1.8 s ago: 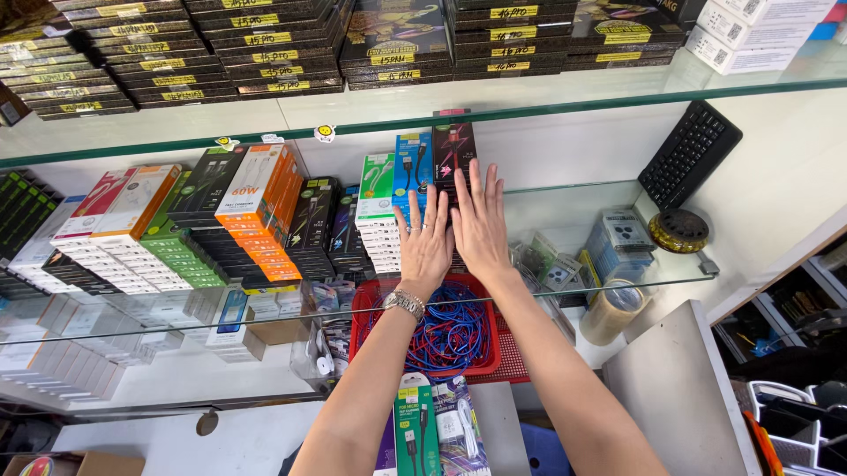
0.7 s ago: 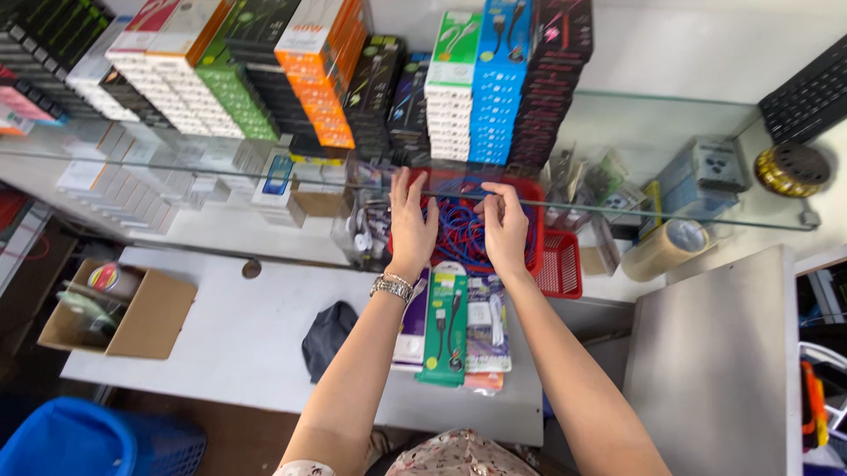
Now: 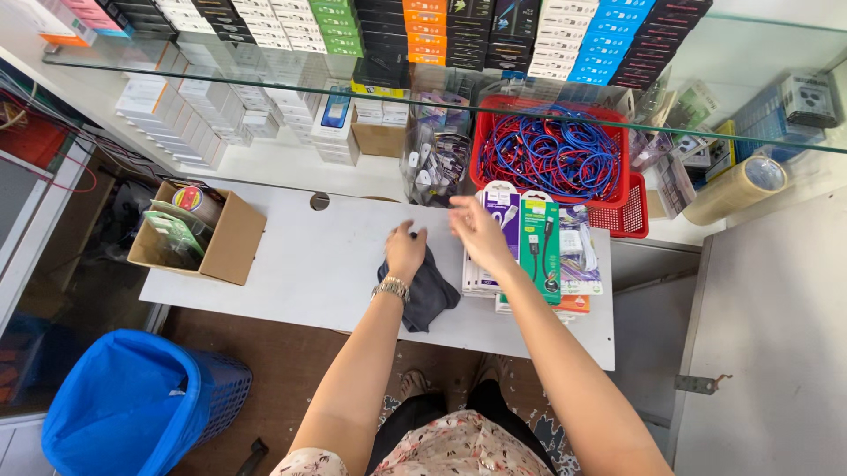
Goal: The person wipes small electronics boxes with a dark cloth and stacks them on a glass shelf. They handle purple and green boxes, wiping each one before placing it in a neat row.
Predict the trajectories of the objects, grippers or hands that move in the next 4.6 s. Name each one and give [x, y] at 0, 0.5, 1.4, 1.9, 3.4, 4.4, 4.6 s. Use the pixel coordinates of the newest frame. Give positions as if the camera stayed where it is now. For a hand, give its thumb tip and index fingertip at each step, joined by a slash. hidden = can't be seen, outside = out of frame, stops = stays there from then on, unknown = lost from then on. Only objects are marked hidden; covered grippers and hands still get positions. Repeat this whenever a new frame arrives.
dark gray cloth: [426, 287] [429, 267] [526, 234] [515, 235] [497, 223] [389, 174] [400, 175]
purple and white cable box: [496, 231] [496, 231] [488, 270] [489, 262] [480, 232] [370, 190] [373, 190]
left hand: [425, 229]/[410, 220] [429, 241]/[434, 243] [480, 220]/[473, 215] [482, 207]/[475, 202] [481, 170]/[500, 184] [380, 209]/[379, 183] [387, 203]/[383, 186]
right hand: [455, 219]/[453, 203] [417, 278]/[442, 224] [526, 209]/[570, 183] [515, 233]/[536, 199] [499, 211]/[517, 184] [381, 169]/[396, 145] [400, 161]/[411, 144]

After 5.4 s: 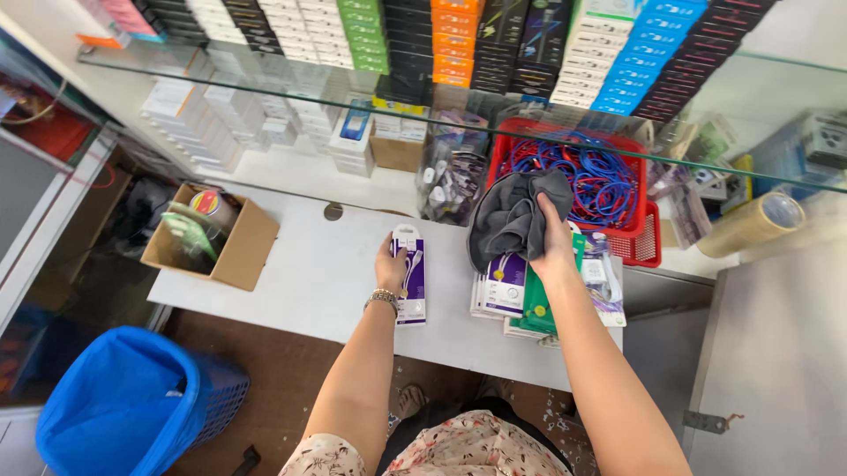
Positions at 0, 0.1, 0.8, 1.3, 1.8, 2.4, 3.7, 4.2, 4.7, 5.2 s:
dark gray cloth: [517, 217] [531, 219] [539, 209] [470, 203] [454, 214] [529, 203] [463, 201] [453, 211] [440, 237] [504, 209]
purple and white cable box: [503, 282] [503, 282] [483, 244] [459, 239] [425, 209] [410, 276] [400, 274] [400, 274] [400, 274] hidden
purple and white cable box: hidden hidden [494, 283] [494, 283] [494, 283] [494, 283] [448, 229] [425, 221] [371, 233] [404, 266]
left hand: [405, 250]/[389, 233] [410, 249]/[388, 231] [474, 241]/[464, 220] [449, 242]/[454, 206] [432, 205]/[420, 183] [405, 259]/[391, 240] [445, 241]/[446, 199] [428, 208]/[416, 192] [341, 203]/[350, 201] [398, 235]/[385, 224]
right hand: [541, 195]/[536, 191] [557, 200]/[547, 197] [563, 195]/[563, 190] [468, 197]/[471, 177] [452, 197]/[456, 185] [547, 186]/[546, 179] [464, 185]/[464, 173] [456, 190]/[447, 183] [432, 233]/[440, 214] [506, 192]/[514, 178]

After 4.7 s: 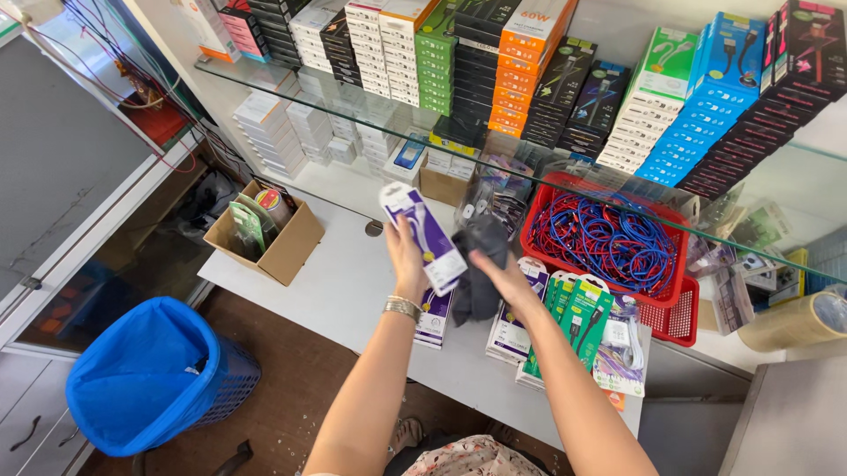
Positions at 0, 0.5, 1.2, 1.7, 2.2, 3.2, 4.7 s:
dark gray cloth: [479, 264] [546, 252] [621, 255] [510, 232] [488, 232] [556, 258] [493, 239]
purple and white cable box: [423, 238] [443, 278] [439, 299] [439, 299] [439, 299] hidden hidden
purple and white cable box: [512, 321] [512, 321] [517, 304] [485, 261] [453, 249] [440, 296] [440, 296]
purple and white cable box: hidden hidden hidden [516, 305] [516, 305] [516, 305] [463, 234]
left hand: [397, 215]/[404, 215] [439, 257]/[430, 244] [520, 300]/[500, 286] [474, 286]/[489, 246] [463, 261]/[461, 235] [446, 278]/[430, 250] [467, 244]/[466, 236]
right hand: [473, 258]/[483, 244] [550, 236]/[561, 226] [645, 238]/[644, 232] [502, 235]/[519, 218] [492, 225]/[488, 217] [568, 244]/[573, 237] [490, 227]/[490, 219]

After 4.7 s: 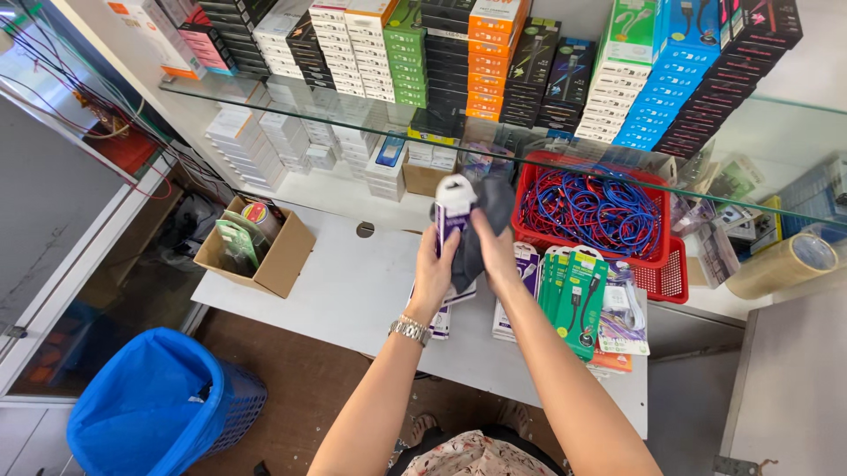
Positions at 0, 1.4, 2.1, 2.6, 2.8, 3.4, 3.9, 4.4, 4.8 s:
dark gray cloth: [482, 225] [579, 242] [492, 223] [479, 259] [461, 288] [510, 307] [559, 286] [535, 261] [489, 255]
purple and white cable box: [454, 225] [434, 269] [434, 269] [434, 269] hidden hidden hidden hidden hidden
purple and white cable box: [520, 282] [516, 288] [468, 259] [450, 261] [435, 242] [432, 287] stops
purple and white cable box: hidden hidden [511, 283] [511, 283] [511, 283] [511, 283] [516, 279] [524, 258] [479, 227]
left hand: [457, 234]/[454, 226] [514, 293]/[487, 271] [475, 274]/[469, 233] [449, 265]/[448, 244] [430, 241]/[428, 223] [427, 274]/[413, 251] [511, 300]/[482, 286] [503, 295]/[501, 272] [452, 242]/[479, 240]
right hand: [477, 214]/[475, 205] [591, 230]/[590, 226] [479, 232]/[503, 213] [469, 247]/[483, 233] [451, 283]/[463, 268] [515, 297]/[526, 290] [571, 275]/[573, 271] [532, 252]/[541, 246] [471, 271]/[496, 250]

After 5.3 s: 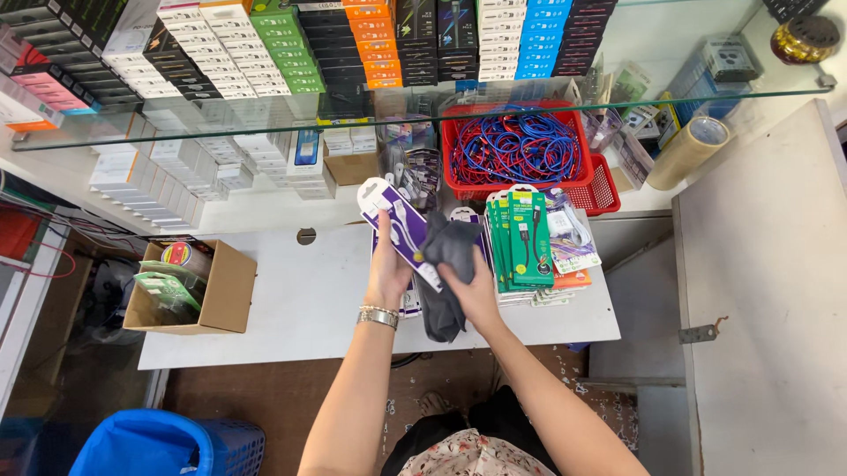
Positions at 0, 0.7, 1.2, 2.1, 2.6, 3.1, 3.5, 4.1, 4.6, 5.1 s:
dark gray cloth: [446, 271] [456, 223] [467, 263] [506, 227] [497, 215] [451, 210] [454, 209] [473, 234] [491, 219] [491, 210]
purple and white cable box: [402, 234] [446, 233] [392, 244] [392, 258] [392, 258] [392, 258] [392, 258] hidden hidden hidden
purple and white cable box: [467, 225] [467, 225] [467, 225] [472, 234] [462, 206] [425, 216] [415, 230] [388, 256] stops
purple and white cable box: hidden hidden hidden hidden hidden [471, 263] [471, 263] [471, 263] [471, 263] [478, 228]
left hand: [382, 213]/[409, 210] [448, 256]/[444, 227] [392, 216]/[368, 190] [469, 241]/[466, 255] [458, 239]/[443, 222] [426, 258]/[420, 216] [423, 243]/[413, 215] [379, 244]/[359, 227] [472, 259]/[456, 261] [470, 252]/[459, 251]
right hand: [442, 268]/[464, 245] [458, 218]/[457, 209] [478, 228]/[478, 226] [510, 206]/[507, 210] [502, 192]/[495, 195] [467, 187]/[455, 184] [451, 192]/[444, 188] [467, 221]/[474, 212] [485, 211]/[489, 203] [489, 196]/[490, 194]

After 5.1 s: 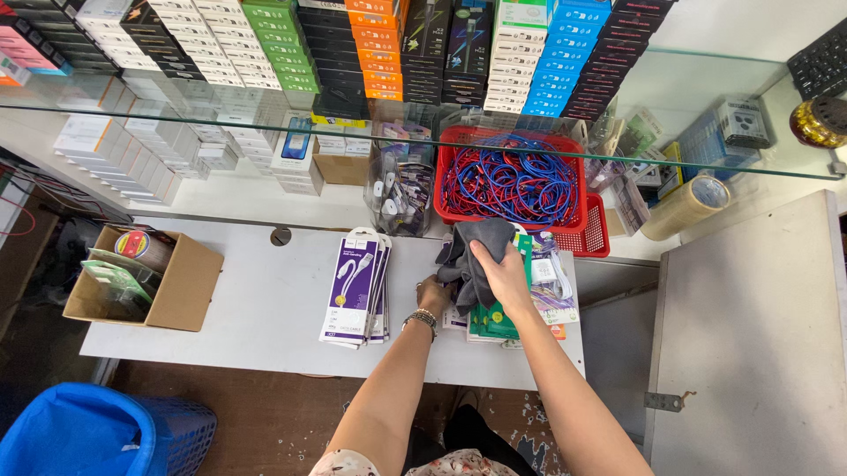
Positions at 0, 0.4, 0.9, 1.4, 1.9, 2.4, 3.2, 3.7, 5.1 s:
dark gray cloth: [474, 259] [441, 236] [438, 230] [417, 277] [437, 301] stops
purple and white cable box: [454, 284] [416, 277] [336, 362] [265, 295] [316, 323] [256, 337] [318, 357] [647, 298] outside
left hand: [452, 284]/[441, 279] [431, 285]/[423, 246] [414, 287]/[411, 257] [324, 224]/[318, 209] [351, 263]/[325, 260] [352, 271]/[344, 252] [378, 296]/[370, 254] [511, 241]/[507, 225] [612, 106]/[598, 114]
right hand: [475, 243]/[477, 239] [442, 223]/[441, 211] [427, 223]/[433, 207] [404, 279]/[415, 264] [378, 284]/[385, 287] [363, 293]/[377, 257] [392, 301]/[405, 264] [525, 252]/[520, 240] [628, 71]/[628, 73]

